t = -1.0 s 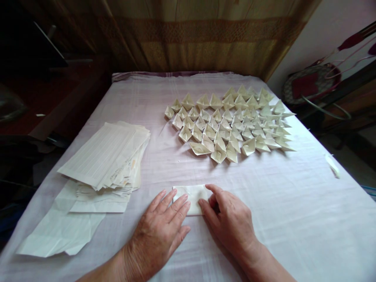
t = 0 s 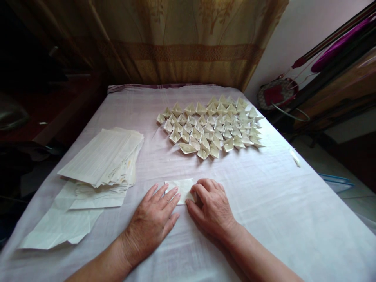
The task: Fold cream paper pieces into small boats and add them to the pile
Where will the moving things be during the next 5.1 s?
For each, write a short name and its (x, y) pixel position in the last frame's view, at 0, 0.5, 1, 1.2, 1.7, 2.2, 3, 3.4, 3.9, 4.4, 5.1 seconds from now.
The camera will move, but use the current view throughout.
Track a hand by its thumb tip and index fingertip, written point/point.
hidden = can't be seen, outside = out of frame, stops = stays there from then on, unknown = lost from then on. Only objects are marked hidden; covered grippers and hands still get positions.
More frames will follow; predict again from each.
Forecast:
small folded cream paper: (180, 192) (180, 193) (179, 194) (179, 194) (179, 194) (179, 194) (179, 194) (180, 196) (180, 198) (183, 208) (185, 205)
left hand: (177, 212)/(182, 197) (179, 219)/(186, 204) (163, 224)/(169, 209) (164, 219)/(169, 205) (163, 205)/(165, 201) (166, 191)/(165, 191) (165, 172)/(163, 170) (166, 188)/(164, 187) (161, 192)/(163, 187) (171, 223)/(179, 209) (178, 208)/(179, 197)
right hand: (192, 198)/(194, 196) (198, 197)/(198, 196) (198, 197)/(199, 196) (198, 197)/(199, 197) (198, 197)/(198, 196) (197, 197)/(198, 198) (197, 197)/(198, 197) (197, 202)/(193, 201) (185, 209)/(178, 205) (196, 212)/(186, 212) (197, 204)/(196, 205)

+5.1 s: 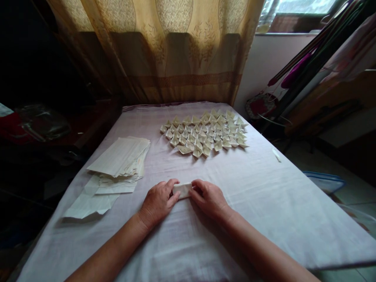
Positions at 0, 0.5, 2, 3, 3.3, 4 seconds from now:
left hand: (177, 193)/(178, 187) (182, 205)/(177, 205) (179, 196)/(181, 190) (179, 197)/(184, 192) (179, 197)/(184, 192) (179, 208)/(185, 195)
right hand: (193, 191)/(192, 192) (193, 199)/(193, 202) (190, 188)/(194, 194) (190, 187)/(193, 194) (190, 188)/(191, 188) (187, 191)/(187, 188)

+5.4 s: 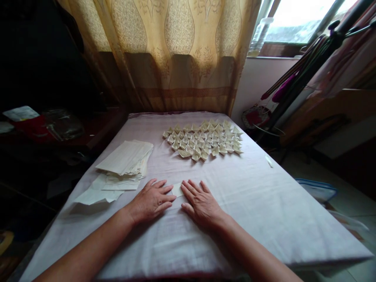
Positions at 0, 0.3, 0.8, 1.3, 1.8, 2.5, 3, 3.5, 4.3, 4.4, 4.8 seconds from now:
small folded cream paper: (179, 190) (179, 190) (180, 189) (180, 190) (180, 190) (180, 190) (181, 189) (179, 191) (176, 179) stops
left hand: (171, 204)/(177, 200) (171, 200)/(177, 199) (172, 198)/(177, 197) (172, 198)/(176, 197) (170, 199)/(175, 195) (168, 198)/(174, 195) (168, 199)/(174, 195) (169, 201)/(172, 196) (173, 185)/(176, 186) (172, 187)/(177, 187) (174, 190)/(178, 188)
right hand: (181, 205)/(180, 187) (180, 202)/(182, 184) (183, 201)/(185, 183) (188, 197)/(187, 189) (190, 198)/(187, 189) (190, 198)/(186, 188) (191, 195)/(188, 186) (185, 198)/(183, 193) (187, 180)/(184, 181) (187, 181)/(183, 182) (185, 185)/(181, 185)

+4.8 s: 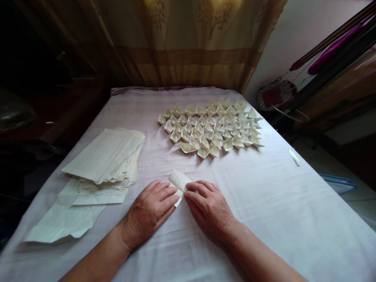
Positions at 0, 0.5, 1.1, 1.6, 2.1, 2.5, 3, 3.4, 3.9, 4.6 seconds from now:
left hand: (174, 205)/(180, 199) (179, 204)/(183, 199) (173, 189)/(173, 175) (171, 192)/(181, 187) (175, 210)/(183, 193) (168, 215)/(175, 197) (168, 214)/(176, 197) (168, 215)/(175, 196) (165, 215)/(172, 197) (162, 203)/(168, 200)
right hand: (190, 197)/(184, 196) (184, 200)/(183, 201) (188, 189)/(192, 194) (187, 188)/(188, 187) (187, 191)/(187, 186) (192, 190)/(188, 187) (192, 205)/(185, 194) (188, 199)/(183, 183) (180, 207)/(176, 185) (188, 195)/(187, 181)

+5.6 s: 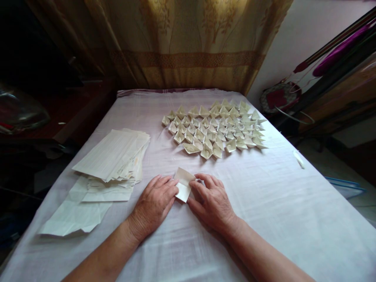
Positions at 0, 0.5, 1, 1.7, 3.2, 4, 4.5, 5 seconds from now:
left hand: (173, 196)/(178, 194) (178, 195)/(181, 194) (176, 190)/(176, 192) (177, 191)/(183, 188) stops
right hand: (190, 195)/(189, 187) (190, 193)/(188, 193) (198, 190)/(192, 188) (194, 198)/(184, 191) stops

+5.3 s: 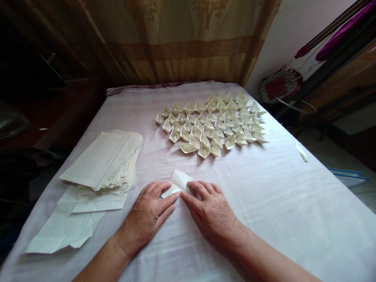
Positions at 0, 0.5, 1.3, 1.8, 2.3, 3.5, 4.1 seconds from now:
left hand: (172, 204)/(181, 193) (165, 207)/(173, 195) (178, 208)/(178, 191) (176, 199)/(171, 194) (173, 192)/(174, 195) (170, 211)/(181, 205) (170, 212)/(182, 203)
right hand: (190, 203)/(180, 193) (190, 204)/(180, 194) (188, 204)/(180, 195) (188, 202)/(180, 195) (195, 197)/(186, 188) (187, 192)/(189, 198) (186, 190)/(188, 195)

